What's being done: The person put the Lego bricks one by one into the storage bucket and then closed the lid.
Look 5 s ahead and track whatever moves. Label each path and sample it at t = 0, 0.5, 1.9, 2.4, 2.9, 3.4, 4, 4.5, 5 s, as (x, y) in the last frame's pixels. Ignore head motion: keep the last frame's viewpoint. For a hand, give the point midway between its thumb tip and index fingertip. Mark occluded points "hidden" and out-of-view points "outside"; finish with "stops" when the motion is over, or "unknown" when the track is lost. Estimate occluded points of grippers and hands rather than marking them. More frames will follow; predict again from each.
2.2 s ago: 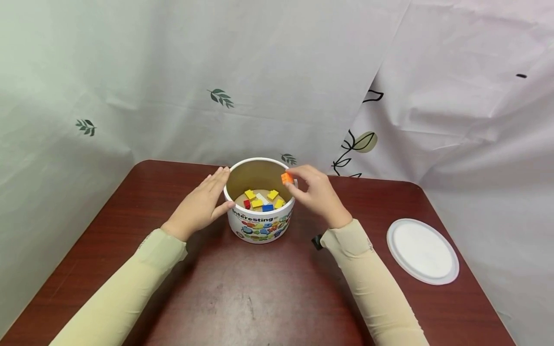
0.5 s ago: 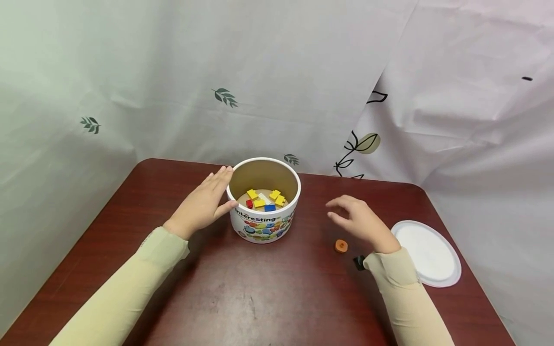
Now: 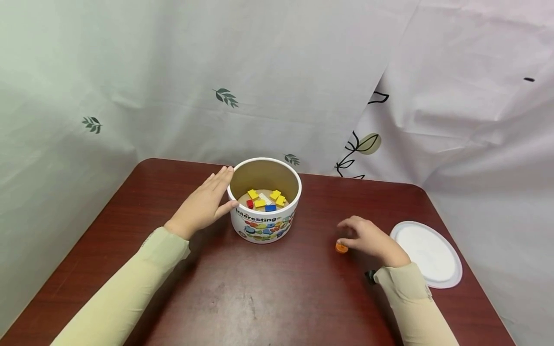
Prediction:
orange round Lego brick: (342, 247) (341, 247) (336, 232) (329, 213) (320, 198) (310, 183) (284, 171) (260, 177) hidden
right hand: (336, 237) (336, 251) (333, 233) (327, 215) (318, 199) (305, 184) (280, 172) (254, 177) (255, 176)

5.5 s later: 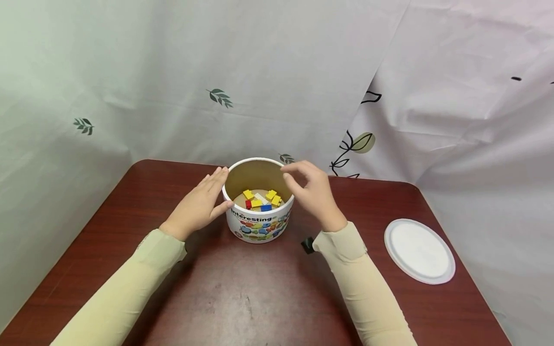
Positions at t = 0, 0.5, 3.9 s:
white round bucket lid: (419, 251) (419, 251) (388, 247)
right hand: (279, 173) (317, 193) unknown

